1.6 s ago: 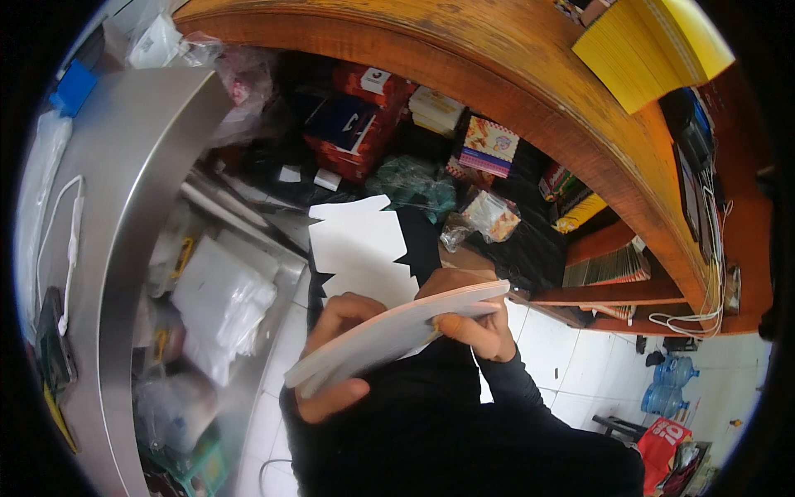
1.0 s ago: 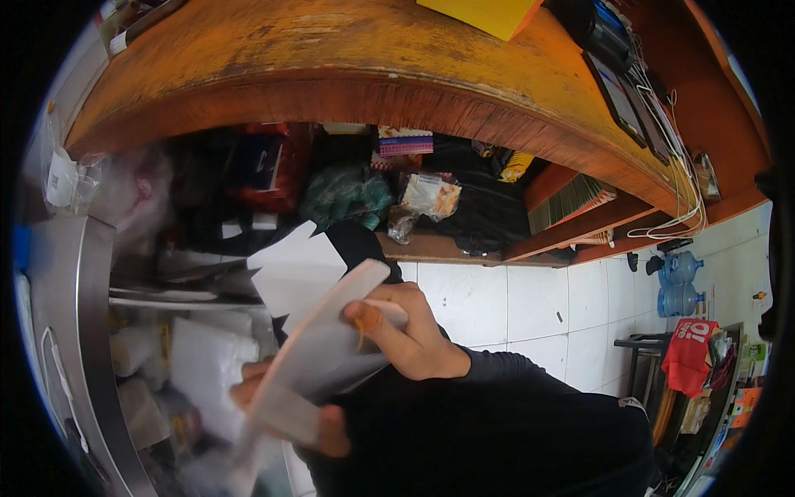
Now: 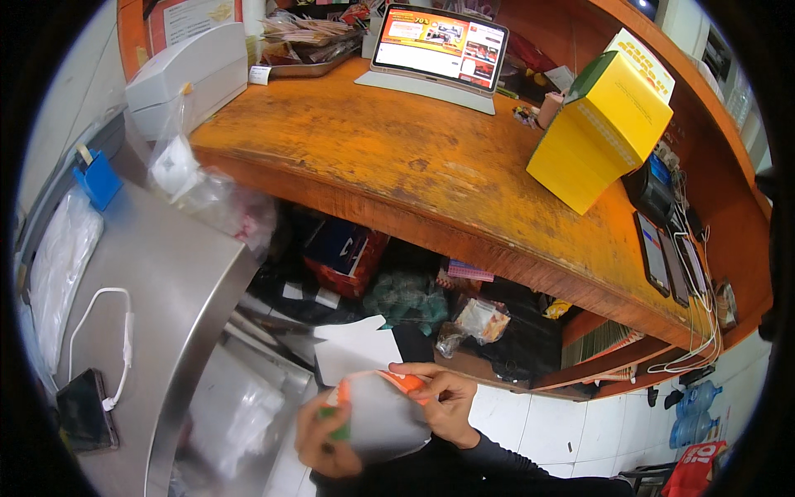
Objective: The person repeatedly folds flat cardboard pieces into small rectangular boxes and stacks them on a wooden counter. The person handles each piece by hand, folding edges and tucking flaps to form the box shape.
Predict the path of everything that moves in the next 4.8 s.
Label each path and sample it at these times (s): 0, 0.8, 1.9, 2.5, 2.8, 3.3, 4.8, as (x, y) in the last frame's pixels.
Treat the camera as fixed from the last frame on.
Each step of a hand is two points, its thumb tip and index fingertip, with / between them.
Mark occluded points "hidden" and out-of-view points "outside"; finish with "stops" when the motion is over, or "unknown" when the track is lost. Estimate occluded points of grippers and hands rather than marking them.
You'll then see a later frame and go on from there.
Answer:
bunch of printed cardboard box blanks: (380, 414) (385, 415) (390, 387) (380, 389) (377, 411) (361, 398) (382, 405)
left hand: (343, 421)/(347, 409) (366, 419)/(344, 395) (377, 384)/(366, 371) (359, 406)/(338, 394) (349, 414)/(331, 403) (354, 422)/(351, 415) (362, 412)/(350, 398)
right hand: (411, 391)/(412, 386) (394, 340)/(386, 317) (436, 92)/(464, 51) outside (196, 23)/outside (426, 373)/(386, 343) (404, 390)/(395, 365)

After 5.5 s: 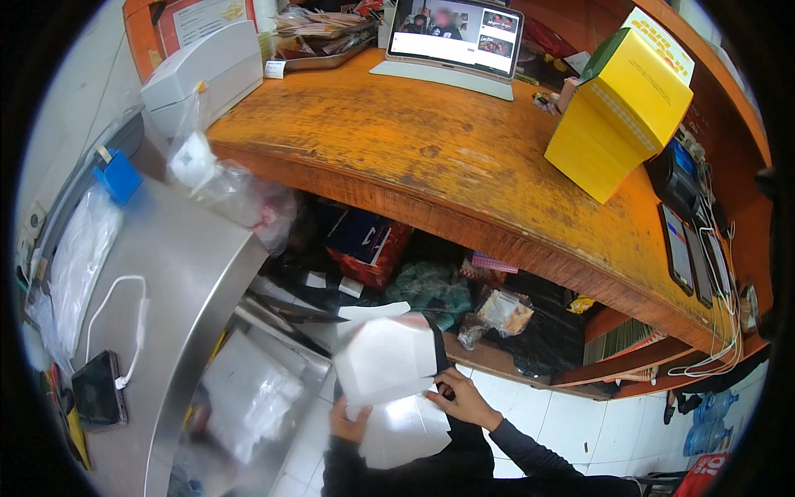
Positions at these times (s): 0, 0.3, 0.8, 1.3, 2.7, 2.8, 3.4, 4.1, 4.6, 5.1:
bunch of printed cardboard box blanks: (393, 391) (387, 381) (381, 386) (376, 387) (367, 386) (367, 383) (371, 350) (426, 342) (412, 332) (446, 307)
left hand: (369, 406)/(361, 392) (368, 403)/(355, 390) (356, 400)/(351, 389) (341, 413)/(354, 395) (350, 415)/(344, 387) (339, 410)/(341, 384) (396, 406)/(379, 375) (430, 430)/(392, 396) (394, 397)/(394, 369) (426, 413)/(414, 368)
right hand: (427, 396)/(436, 385) (412, 382)/(429, 377) (395, 379)/(401, 371) (406, 378)/(416, 376) (421, 396)/(426, 371) (415, 400)/(415, 378) (408, 396)/(411, 388) (418, 380)/(415, 361) (475, 365)/(468, 343) (476, 335)/(466, 327)

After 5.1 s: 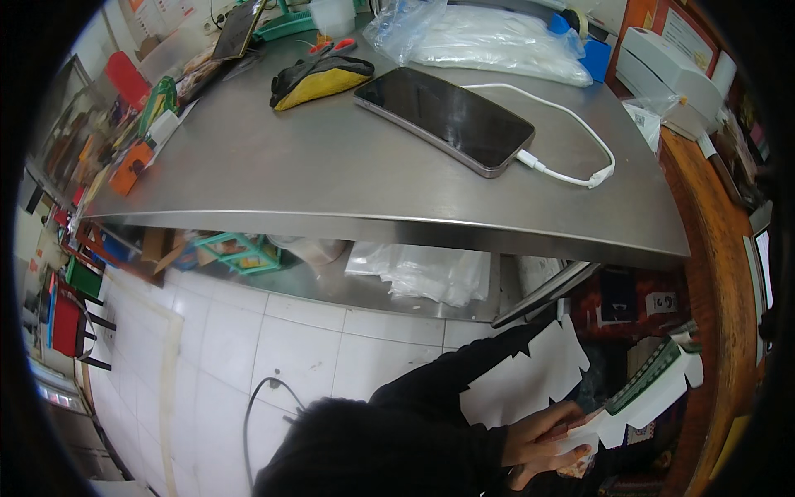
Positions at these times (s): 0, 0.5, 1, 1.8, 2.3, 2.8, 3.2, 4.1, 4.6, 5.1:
bunch of printed cardboard box blanks: (621, 413) (575, 383) (574, 380) (554, 397) (517, 392) (512, 383) (514, 380) (503, 379) stops
left hand: (559, 448)/(581, 417) (554, 407)/(558, 392) (545, 424)/(556, 398) (513, 416)/(522, 400) (486, 398)/(503, 363) (474, 386)/(508, 344) (515, 364)/(517, 336) (495, 360)/(500, 335) (499, 369)/(504, 344) (496, 364)/(505, 340)
right hand: (588, 445)/(585, 431) (562, 471)/(571, 440) (564, 437)/(563, 427) (567, 437)/(594, 437) (531, 400)/(558, 404) (540, 393)/(553, 392) (567, 427)/(571, 420) unknown

